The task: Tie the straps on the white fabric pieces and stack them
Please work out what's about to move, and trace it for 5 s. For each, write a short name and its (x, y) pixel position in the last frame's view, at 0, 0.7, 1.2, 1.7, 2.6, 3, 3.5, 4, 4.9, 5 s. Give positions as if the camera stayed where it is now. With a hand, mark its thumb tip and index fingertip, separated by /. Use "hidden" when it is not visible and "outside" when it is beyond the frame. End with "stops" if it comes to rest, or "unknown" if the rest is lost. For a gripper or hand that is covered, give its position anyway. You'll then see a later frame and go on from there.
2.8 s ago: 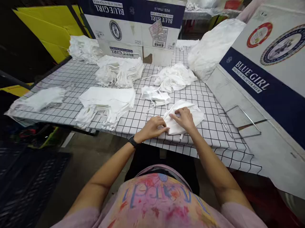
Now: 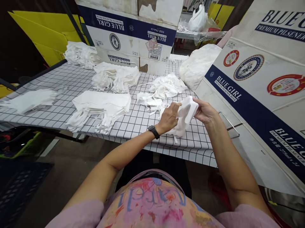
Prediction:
white fabric top with straps: (183, 117) (176, 109) (175, 110) (177, 111) (189, 108) (200, 107) (205, 101) (209, 113) (189, 106) (190, 109)
left hand: (176, 117)/(182, 106) (181, 91)/(178, 94) (188, 91)/(182, 92) (189, 93)/(186, 88) (172, 117)/(173, 118) (164, 113)/(161, 115) (160, 92)/(157, 93) (166, 105)/(166, 100) (144, 58)/(138, 62) (146, 65)/(137, 68)
right hand: (190, 97)/(191, 101) (193, 94)/(193, 97) (194, 94)/(196, 90) (181, 97)/(180, 91) (196, 90)/(192, 92) (221, 87)/(218, 85) (238, 91)/(245, 89) (276, 73)/(276, 80) (239, 119)/(247, 123) (245, 120)/(245, 120)

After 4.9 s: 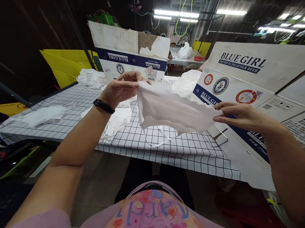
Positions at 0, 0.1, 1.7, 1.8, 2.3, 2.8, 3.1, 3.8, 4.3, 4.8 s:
white fabric top with straps: (175, 111) (176, 114) (193, 151) (181, 146) (161, 123) (174, 128) (169, 131) (168, 133) (167, 130) (168, 130)
left hand: (144, 83)/(140, 85) (145, 87)/(139, 88) (153, 126)/(158, 122) (154, 130)/(160, 129) (144, 112)/(149, 106) (145, 118)/(144, 115) (150, 119)/(152, 117) (150, 107)/(152, 102) (185, 144)/(190, 142) (185, 145)/(191, 141)
right hand: (213, 120)/(222, 124) (216, 120)/(220, 121) (225, 135)/(229, 126) (204, 133)/(205, 128) (181, 120)/(181, 116) (200, 128)/(203, 120) (186, 124)/(187, 119) (188, 156)/(188, 159) (186, 155)/(184, 160) (200, 188)/(196, 187)

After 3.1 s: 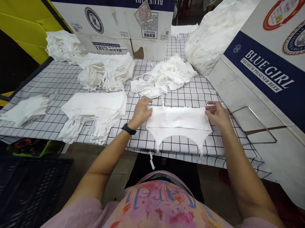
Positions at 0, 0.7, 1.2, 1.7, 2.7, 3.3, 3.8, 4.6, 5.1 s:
left hand: (151, 108)/(154, 104) (151, 87)/(154, 79) (202, 143)/(209, 139) (201, 144)/(210, 138) (212, 153)/(213, 150) (183, 133)/(185, 133) (187, 126)/(185, 128) (193, 124)/(188, 128) (192, 124)/(186, 129)
right hand: (205, 111)/(207, 104) (204, 157)/(203, 159) (200, 157)/(197, 160) (217, 202)/(210, 192) (228, 176)/(217, 172) (205, 151)/(202, 150) (195, 133)/(194, 135) (193, 126)/(192, 130) (192, 126)/(193, 130)

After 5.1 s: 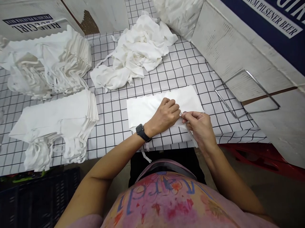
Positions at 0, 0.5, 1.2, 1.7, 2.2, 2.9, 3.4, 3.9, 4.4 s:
white fabric top with straps: (164, 109) (165, 109) (168, 117) (165, 121) (167, 117) (164, 123) (161, 126) (162, 121) (165, 116)
left hand: (180, 110)/(175, 118) (180, 110)/(177, 116) (147, 129)/(149, 128) (152, 142)/(150, 135) (152, 141)/(150, 134) (152, 141)/(150, 135) (151, 140)/(150, 135) (150, 140)/(150, 134) (152, 124)/(153, 121)
right hand: (181, 114)/(182, 118) (187, 116)/(186, 118) (164, 157)/(161, 150) (158, 175)/(162, 180) (151, 155)/(153, 145) (188, 203)/(178, 179) (189, 187)/(179, 165) (181, 156)/(177, 149) (166, 142)/(164, 139)

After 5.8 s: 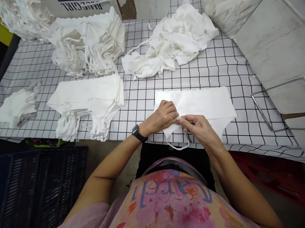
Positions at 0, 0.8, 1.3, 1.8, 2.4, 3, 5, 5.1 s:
white fabric top with straps: (195, 110) (195, 109) (187, 109) (192, 109) (191, 108) (199, 105) (134, 114) (117, 99)
left hand: (181, 117)/(176, 119) (177, 116)/(176, 119) (156, 113)/(156, 105) (160, 93)/(155, 90) (156, 94)/(157, 93) (143, 86)/(146, 81) outside outside
right hand: (177, 118)/(178, 125) (177, 123)/(176, 131) (224, 108)/(220, 105) (221, 90)/(225, 91) (232, 92)/(235, 81) unknown

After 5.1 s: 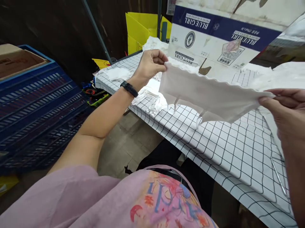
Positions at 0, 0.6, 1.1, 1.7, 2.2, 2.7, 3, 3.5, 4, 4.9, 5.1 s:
white fabric top with straps: (210, 95) (154, 99) (161, 104) (163, 102) (150, 103) (155, 96) (159, 93) (161, 93) (162, 91) (158, 91) (158, 91)
left hand: (165, 70)/(166, 63) (113, 70)/(110, 63) (138, 84)/(135, 82) (134, 84)/(135, 80) (118, 86)/(118, 81) (138, 75)/(139, 73) (144, 77)/(147, 75) (147, 78)/(148, 76) (145, 80)/(145, 79) (145, 106)/(150, 108) (144, 107)/(150, 108)

